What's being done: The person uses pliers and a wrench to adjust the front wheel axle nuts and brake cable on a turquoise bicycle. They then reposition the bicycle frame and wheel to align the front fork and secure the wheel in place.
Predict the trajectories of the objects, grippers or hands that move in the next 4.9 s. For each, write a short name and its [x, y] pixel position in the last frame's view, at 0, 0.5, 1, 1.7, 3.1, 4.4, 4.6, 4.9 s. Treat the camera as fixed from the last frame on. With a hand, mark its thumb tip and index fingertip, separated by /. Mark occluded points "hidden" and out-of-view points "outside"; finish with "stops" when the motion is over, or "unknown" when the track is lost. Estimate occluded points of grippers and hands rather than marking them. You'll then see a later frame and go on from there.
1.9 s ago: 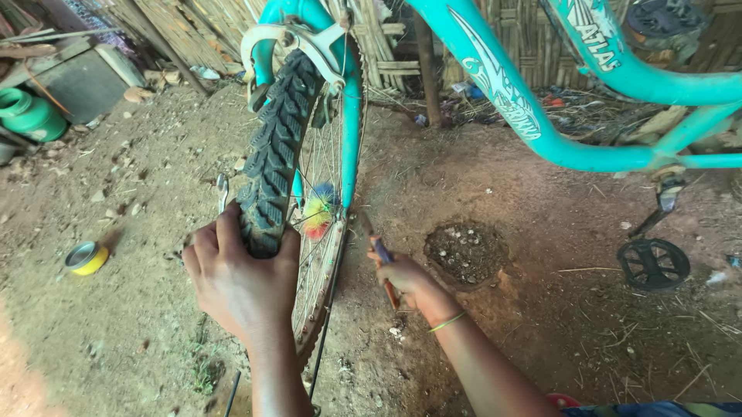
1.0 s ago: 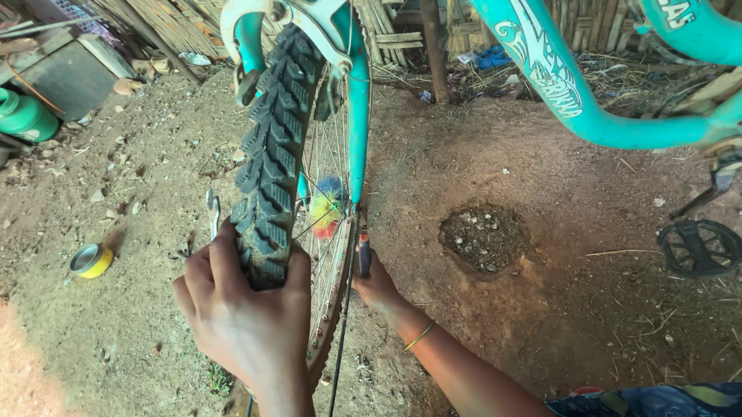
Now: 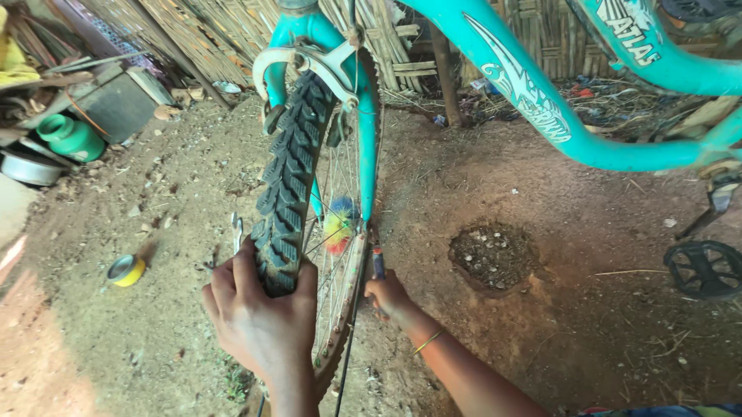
pliers with orange and dark blue handles: [377, 257] [377, 267] [415, 204] [399, 260] [374, 272] stops
right hand: [367, 289]/[372, 286] [372, 279]/[374, 271] [391, 242]/[393, 222] [395, 262]/[405, 278] [364, 280]/[366, 283] [362, 278]/[369, 280] stops

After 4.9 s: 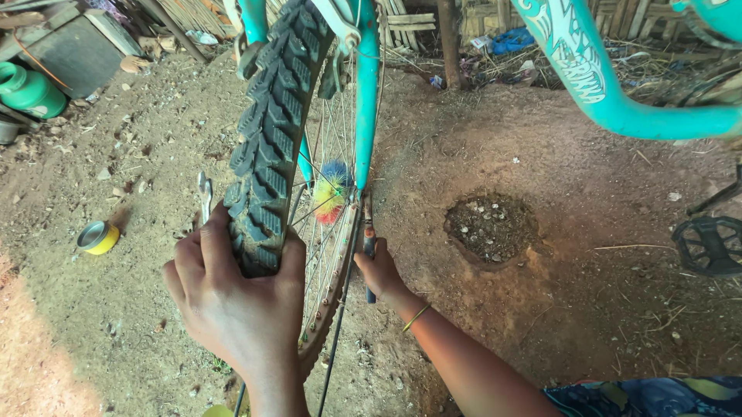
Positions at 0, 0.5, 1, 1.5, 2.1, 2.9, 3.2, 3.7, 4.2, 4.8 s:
pliers with orange and dark blue handles: [369, 241] [378, 228] [396, 251] [402, 248] [376, 255] [370, 247] [370, 245] [372, 239] [366, 239] [366, 244]
turquoise bicycle's front wheel and fork: [299, 191] [299, 190] [293, 209] [286, 220] [285, 217] [294, 213] [295, 206] [297, 198] stops
left hand: [279, 238]/[218, 210] [284, 238]/[224, 210] [277, 245]/[213, 214] [278, 245]/[213, 215] [278, 241]/[212, 212] [275, 249]/[214, 219] stops
right hand: [357, 254]/[368, 250] [373, 253]/[380, 234] [393, 270]/[405, 256] [385, 265]/[387, 258] [367, 285]/[370, 281] [363, 293]/[373, 252] [364, 292]/[376, 245] [362, 281]/[378, 238] [353, 276]/[360, 249] [355, 266]/[362, 260]

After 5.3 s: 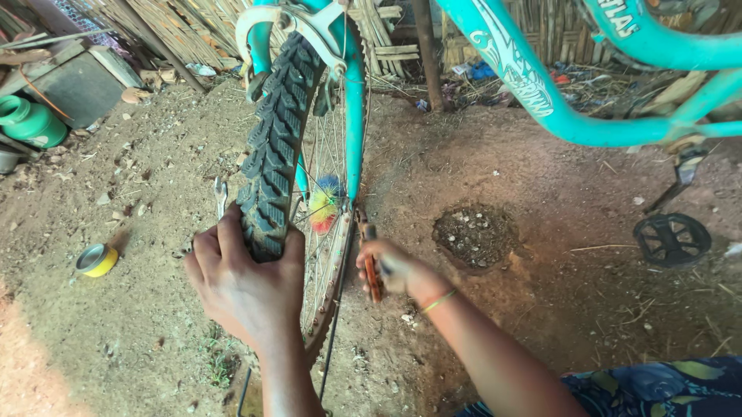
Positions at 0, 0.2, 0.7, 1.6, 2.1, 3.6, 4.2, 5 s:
pliers with orange and dark blue handles: [370, 253] [410, 229] [395, 264] [367, 251] [362, 250] [363, 246] [384, 241] [423, 215]
right hand: [362, 258]/[366, 262] [393, 229]/[396, 222] [386, 266]/[390, 265] [360, 291]/[356, 264] [353, 295]/[355, 261] [351, 259]/[355, 263] [375, 246]/[379, 241] [426, 188]/[414, 220]

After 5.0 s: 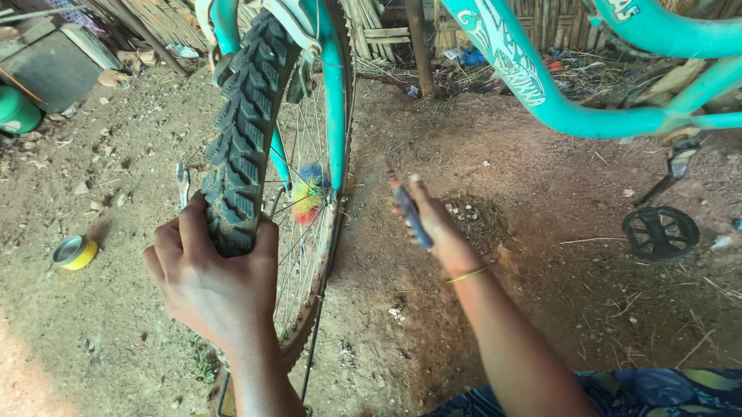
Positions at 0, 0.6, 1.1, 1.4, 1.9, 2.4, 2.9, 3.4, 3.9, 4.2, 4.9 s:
pliers with orange and dark blue handles: [407, 208] [392, 247] [368, 250] [369, 260] [354, 254] [348, 250] [348, 238] [344, 239] [351, 232] [350, 241] [378, 218]
left hand: [248, 231]/[196, 204] [251, 232]/[195, 205] [250, 231]/[195, 206] [253, 228]/[197, 201] [254, 229]/[194, 202] [253, 231]/[196, 205] [260, 233]/[202, 205] [261, 232]/[205, 203] [259, 232]/[203, 207] [254, 233]/[203, 205] [264, 232]/[201, 202]
right hand: [411, 181]/[399, 214] [378, 250]/[379, 252] [354, 257]/[356, 258] [358, 273]/[362, 275] [345, 284]/[336, 255] [337, 285]/[330, 249] [339, 266]/[327, 238] [329, 260]/[352, 246] [340, 262]/[348, 255] [338, 262]/[349, 263] [382, 248]/[388, 244]

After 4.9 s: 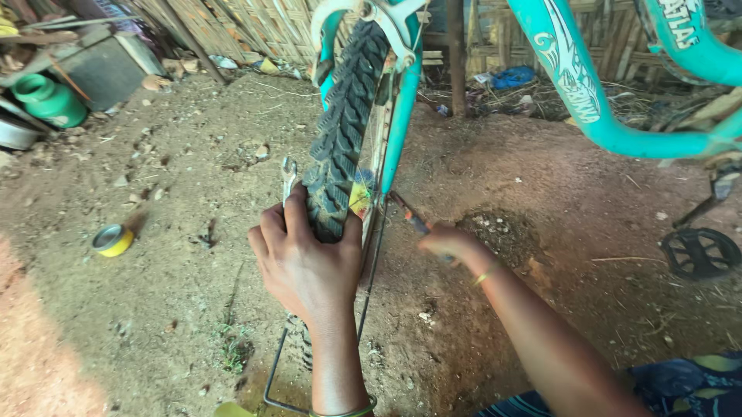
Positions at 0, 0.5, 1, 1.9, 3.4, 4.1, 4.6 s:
pliers with orange and dark blue handles: [417, 221] [460, 218] [437, 149] outside [373, 69] [361, 78] [365, 77]
small silver wrench: [288, 183] [281, 183] [235, 196] outside hidden [300, 134] [260, 86]
turquoise bicycle's front wheel and fork: [345, 195] [342, 198] [344, 204] [320, 214] stops
left hand: [346, 217]/[296, 186] [345, 208]/[289, 187] [285, 216]/[274, 202] [167, 36]/[171, 10] [294, 80]/[294, 79] [313, 142]/[314, 139] [230, 98]/[239, 107]
right hand: [420, 250]/[427, 246] [452, 226]/[453, 228] [429, 187]/[421, 193] outside [424, 106]/[438, 102] [410, 119]/[432, 113] [411, 115]/[430, 110]

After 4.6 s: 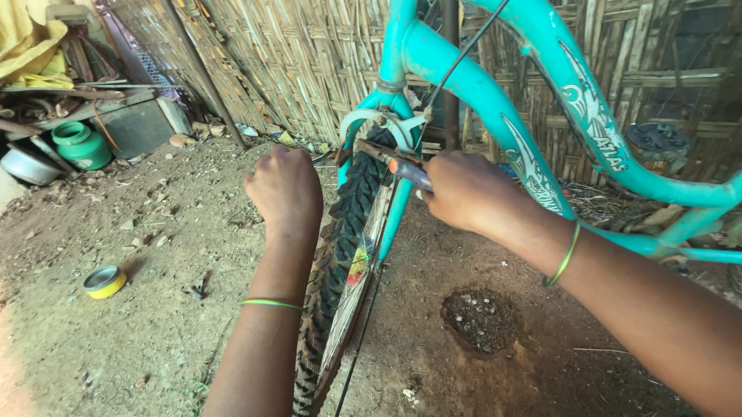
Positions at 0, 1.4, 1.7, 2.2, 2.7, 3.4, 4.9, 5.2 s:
small silver wrench: [315, 160] [303, 164] [293, 140] [295, 124] hidden hidden [340, 157] [337, 157]
left hand: [293, 166]/[296, 172] [310, 168]/[306, 171] [301, 142]/[306, 129] [294, 138]/[289, 114] [294, 158]/[295, 159] [329, 154]/[324, 155] [330, 173]/[328, 176] [324, 176]/[319, 174]

